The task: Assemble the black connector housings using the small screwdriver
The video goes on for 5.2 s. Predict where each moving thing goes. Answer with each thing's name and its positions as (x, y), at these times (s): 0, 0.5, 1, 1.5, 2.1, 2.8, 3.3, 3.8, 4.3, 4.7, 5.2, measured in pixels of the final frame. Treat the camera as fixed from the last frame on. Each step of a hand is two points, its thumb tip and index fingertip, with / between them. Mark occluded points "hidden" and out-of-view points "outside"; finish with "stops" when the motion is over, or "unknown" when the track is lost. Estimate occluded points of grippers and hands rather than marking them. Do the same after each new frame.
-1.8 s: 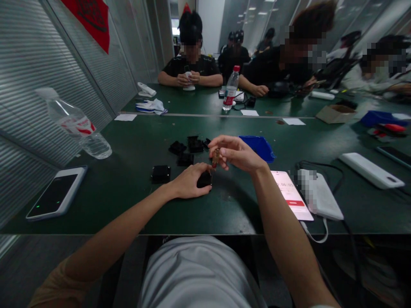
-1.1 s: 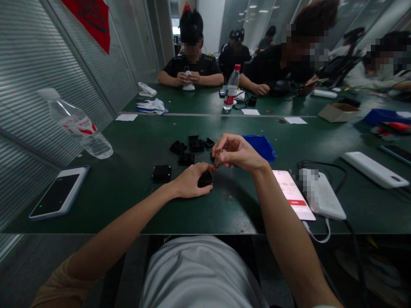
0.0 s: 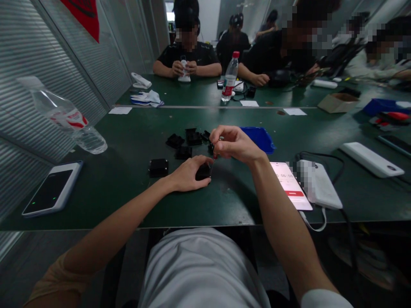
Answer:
right hand: (217, 146)/(215, 142) (218, 144)/(215, 142) (217, 148)/(221, 140) (216, 149)/(225, 139) (215, 147)/(223, 139) (220, 149)/(214, 146) (220, 140)/(218, 138) (220, 140)/(221, 142) (221, 145)/(219, 144) (224, 149)/(219, 135) (221, 138)/(217, 141)

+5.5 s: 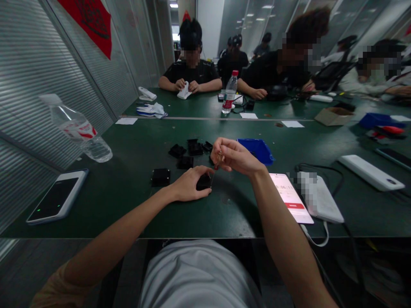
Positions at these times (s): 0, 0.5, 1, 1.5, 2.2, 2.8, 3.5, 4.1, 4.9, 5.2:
right hand: (220, 147)/(218, 152) (220, 159)/(212, 153) (222, 151)/(218, 156) (220, 155)/(212, 155) (220, 153)/(218, 158) (222, 147)/(215, 151) (219, 154)/(208, 151) (220, 157)/(216, 158) (221, 161)/(218, 159) (220, 157)/(208, 157)

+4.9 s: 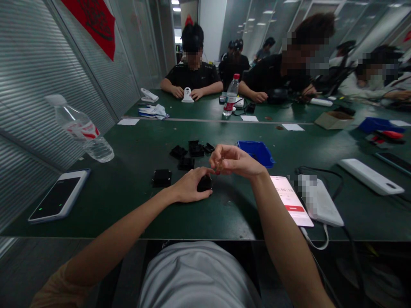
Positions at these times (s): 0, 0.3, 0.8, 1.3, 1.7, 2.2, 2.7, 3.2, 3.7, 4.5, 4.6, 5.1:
right hand: (222, 163)/(219, 161) (222, 160)/(209, 159) (224, 155)/(220, 157) (222, 157)/(213, 161) (226, 152)/(220, 156) (222, 155)/(216, 162) (227, 150)/(218, 156) (222, 157)/(214, 162) (221, 153)/(214, 157) (222, 156)/(215, 161) (222, 156)/(212, 156) (226, 150)/(217, 156)

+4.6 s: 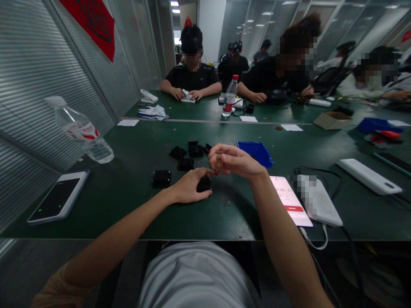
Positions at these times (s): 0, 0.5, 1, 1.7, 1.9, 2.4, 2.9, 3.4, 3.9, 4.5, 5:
right hand: (221, 156)/(211, 157) (225, 150)/(216, 156) (222, 157)/(216, 162) (223, 157)/(221, 160) (222, 156)/(218, 163) (223, 147)/(217, 157) (224, 161)/(220, 163) (221, 155)/(212, 156) (224, 157)/(222, 160) (222, 157)/(208, 158) (224, 156)/(213, 158)

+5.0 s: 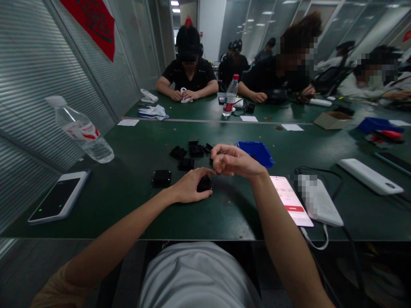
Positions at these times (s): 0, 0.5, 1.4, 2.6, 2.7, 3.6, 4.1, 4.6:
small screwdriver: (218, 170) (218, 167) (218, 166) (223, 146) (219, 148) (210, 169) hidden hidden
black square connector housing: (204, 184) (203, 184) (203, 184) (202, 186) (202, 186) (202, 186) (193, 182) (185, 178)
left hand: (211, 192)/(215, 176) (211, 192)/(214, 176) (211, 191)/(214, 176) (211, 180)/(204, 151) (207, 174)/(198, 146) (199, 168)/(199, 151) (221, 195)/(226, 186) (222, 203)/(230, 190)
right hand: (224, 156)/(213, 158) (221, 155)/(211, 155) (222, 157)/(214, 154) (237, 127)/(234, 131) (229, 135)/(229, 135) (210, 170)/(209, 163) (207, 188)/(199, 183) (194, 178)/(186, 175)

